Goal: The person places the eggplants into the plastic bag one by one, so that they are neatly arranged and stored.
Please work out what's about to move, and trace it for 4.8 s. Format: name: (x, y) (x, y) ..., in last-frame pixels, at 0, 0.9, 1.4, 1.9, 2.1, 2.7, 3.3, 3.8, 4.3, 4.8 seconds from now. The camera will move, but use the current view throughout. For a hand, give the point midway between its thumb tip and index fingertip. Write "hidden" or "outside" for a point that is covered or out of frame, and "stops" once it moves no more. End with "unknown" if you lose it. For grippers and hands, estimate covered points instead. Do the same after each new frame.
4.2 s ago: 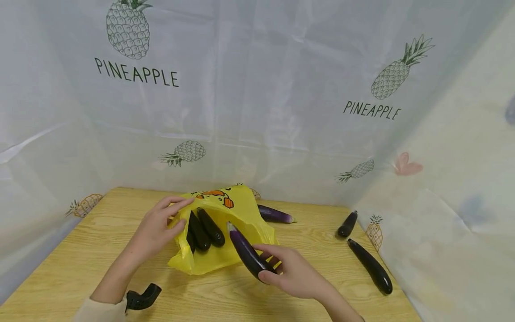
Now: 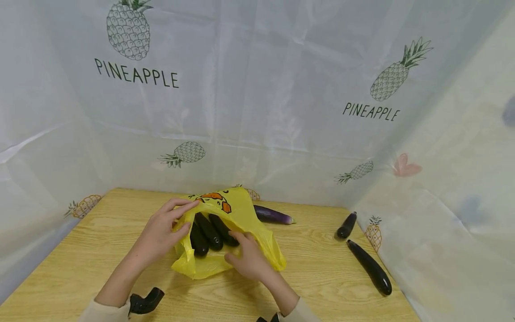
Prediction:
long dark purple eggplant: (370, 267) (370, 267) (368, 263) (369, 264) (369, 264) (369, 266) (345, 244) (302, 236) (280, 239) (253, 247)
right hand: (226, 247) (325, 243) (367, 259) (381, 272) (383, 276) (382, 278) (357, 256) (313, 248) (291, 249) (261, 256)

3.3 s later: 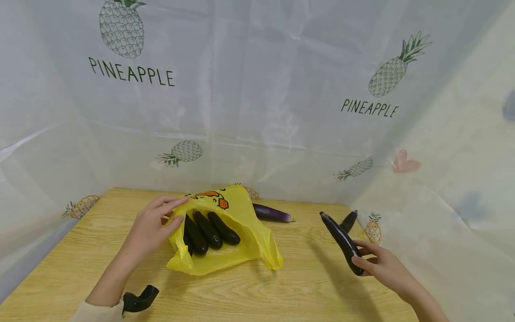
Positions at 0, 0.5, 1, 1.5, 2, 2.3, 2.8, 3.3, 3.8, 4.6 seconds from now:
long dark purple eggplant: (344, 241) (300, 234) (278, 238) (250, 246) (242, 236) (249, 230) (250, 229) (242, 225) (240, 226) (236, 226)
left hand: (183, 211) (185, 211) (185, 211) (185, 212) (188, 212) (189, 213) (192, 215) (195, 218) stops
right hand: (356, 253) (311, 246) (289, 248) (259, 255) (248, 246) (252, 238) (252, 234) (247, 232) (244, 233) (243, 235)

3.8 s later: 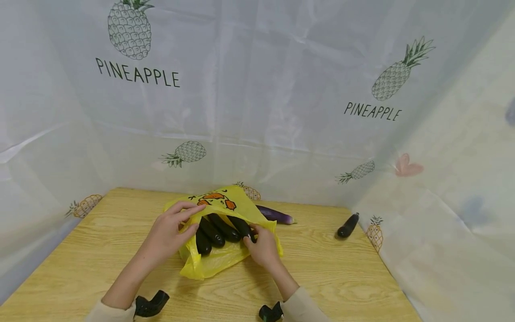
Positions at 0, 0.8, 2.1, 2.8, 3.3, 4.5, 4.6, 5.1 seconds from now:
long dark purple eggplant: (243, 227) (239, 227) (234, 225) stops
right hand: (247, 235) (245, 236) (243, 234) (240, 230) (240, 235) (348, 224) (352, 226) (355, 226)

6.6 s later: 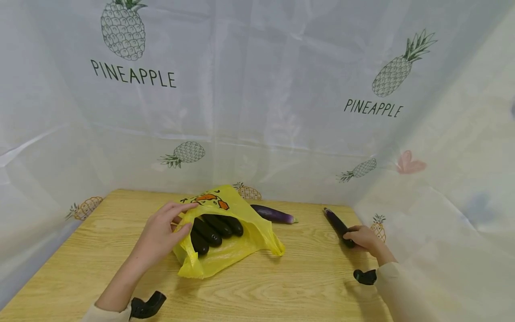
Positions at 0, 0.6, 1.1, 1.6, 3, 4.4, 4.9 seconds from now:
slender dark purple eggplant: (339, 226) (339, 232) (332, 225) (304, 230) (257, 232) (251, 227) (251, 225)
right hand: (350, 235) (351, 242) (344, 235) (315, 241) (265, 241) (255, 232) (254, 229)

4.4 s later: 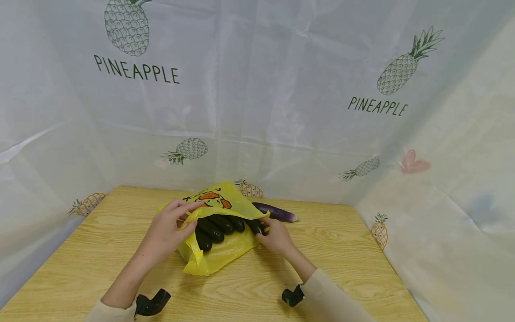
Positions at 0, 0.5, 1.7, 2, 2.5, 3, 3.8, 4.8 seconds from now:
right hand: (258, 230) (257, 227) (253, 232) (253, 232) (252, 229) (257, 232) (268, 207) (270, 213)

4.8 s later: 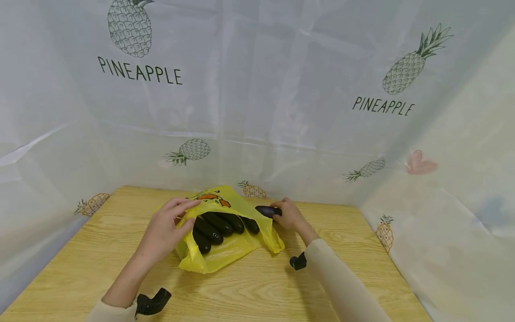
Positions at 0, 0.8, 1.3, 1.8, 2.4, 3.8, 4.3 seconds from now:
purple eggplant with pale tip: (274, 212) (291, 225) (296, 231) (302, 233) (299, 233) (267, 226) (264, 221)
right hand: (273, 213) (289, 222) (293, 232) (305, 236) (305, 238) (269, 233) (266, 227)

